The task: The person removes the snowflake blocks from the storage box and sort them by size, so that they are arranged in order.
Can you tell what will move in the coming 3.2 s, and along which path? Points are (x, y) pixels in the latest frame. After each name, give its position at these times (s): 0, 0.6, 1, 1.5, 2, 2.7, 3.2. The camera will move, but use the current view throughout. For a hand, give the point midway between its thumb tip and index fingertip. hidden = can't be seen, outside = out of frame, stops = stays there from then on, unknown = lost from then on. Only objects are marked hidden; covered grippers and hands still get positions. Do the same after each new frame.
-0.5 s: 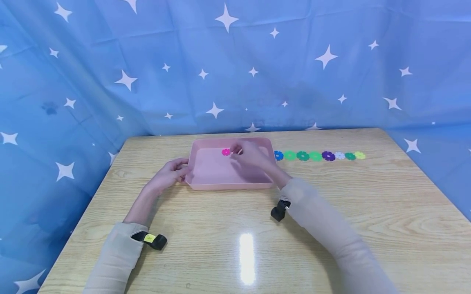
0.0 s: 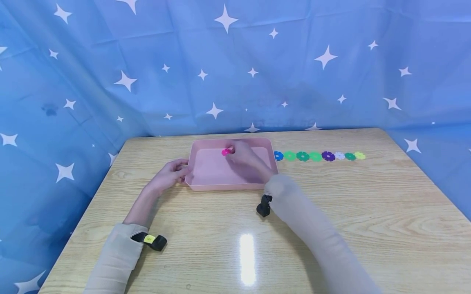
pink snowflake block: (226, 152) (228, 154) (232, 154) (243, 151) (259, 142) (300, 139) (341, 143)
right hand: (234, 153) (234, 155) (239, 155) (251, 150) (269, 140) (312, 138) (351, 140)

